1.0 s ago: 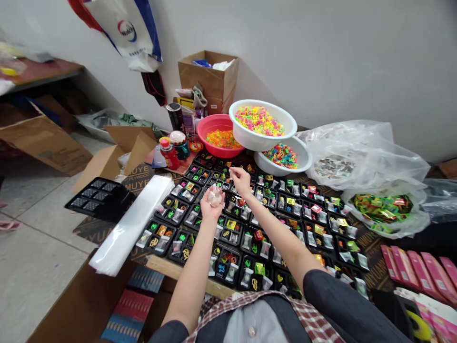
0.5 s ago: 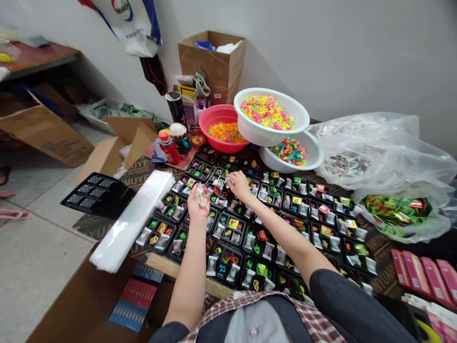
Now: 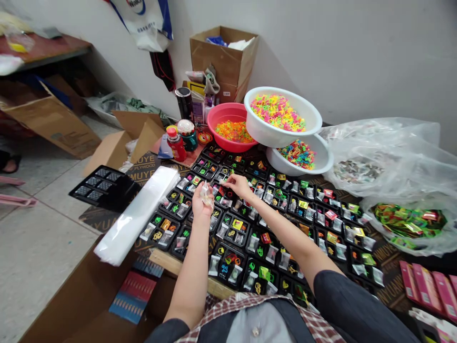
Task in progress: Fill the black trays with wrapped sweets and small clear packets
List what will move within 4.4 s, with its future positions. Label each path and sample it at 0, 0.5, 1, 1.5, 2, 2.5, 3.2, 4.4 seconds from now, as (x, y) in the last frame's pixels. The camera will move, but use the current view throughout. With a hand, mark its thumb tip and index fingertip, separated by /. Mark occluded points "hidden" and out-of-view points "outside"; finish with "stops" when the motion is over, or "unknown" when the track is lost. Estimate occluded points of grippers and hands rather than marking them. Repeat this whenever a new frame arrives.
small clear packet: (224, 183) (198, 172) hidden hidden hidden hidden hidden hidden
left hand: (202, 183)/(202, 182) (206, 186)/(207, 185) (206, 184)/(208, 185) (203, 183)/(206, 185) (205, 182)/(205, 185) (219, 185)/(211, 184) (207, 185)/(204, 186) (210, 189)/(206, 188)
right hand: (222, 182)/(226, 184) (200, 170)/(202, 170) (210, 206)/(204, 194) (211, 209)/(214, 211) (222, 172)/(224, 176) (211, 183)/(216, 186) (214, 167)/(213, 169) (193, 170)/(191, 166)

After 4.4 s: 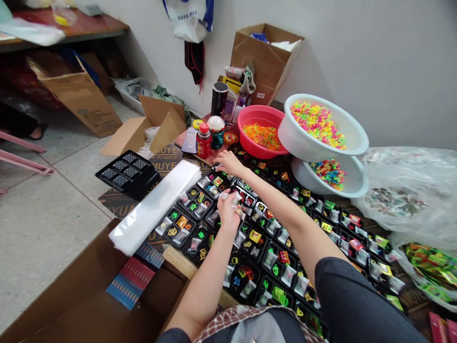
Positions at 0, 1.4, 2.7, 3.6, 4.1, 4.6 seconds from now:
bunch of small clear packets: (233, 200) (242, 199) (249, 199) (251, 201) (247, 205) hidden
small clear packet: hidden hidden hidden (270, 171) (257, 164) (256, 165)
left hand: (236, 193)/(229, 191) (250, 190)/(243, 188) (258, 197)/(251, 193) (263, 194)/(257, 197) (255, 192)/(251, 194) (237, 188)/(234, 189)
right hand: (215, 168)/(214, 164) (255, 175)/(256, 178) (284, 181)/(279, 181) (265, 177)/(264, 175) (257, 158)/(257, 160) (240, 216)/(236, 207)

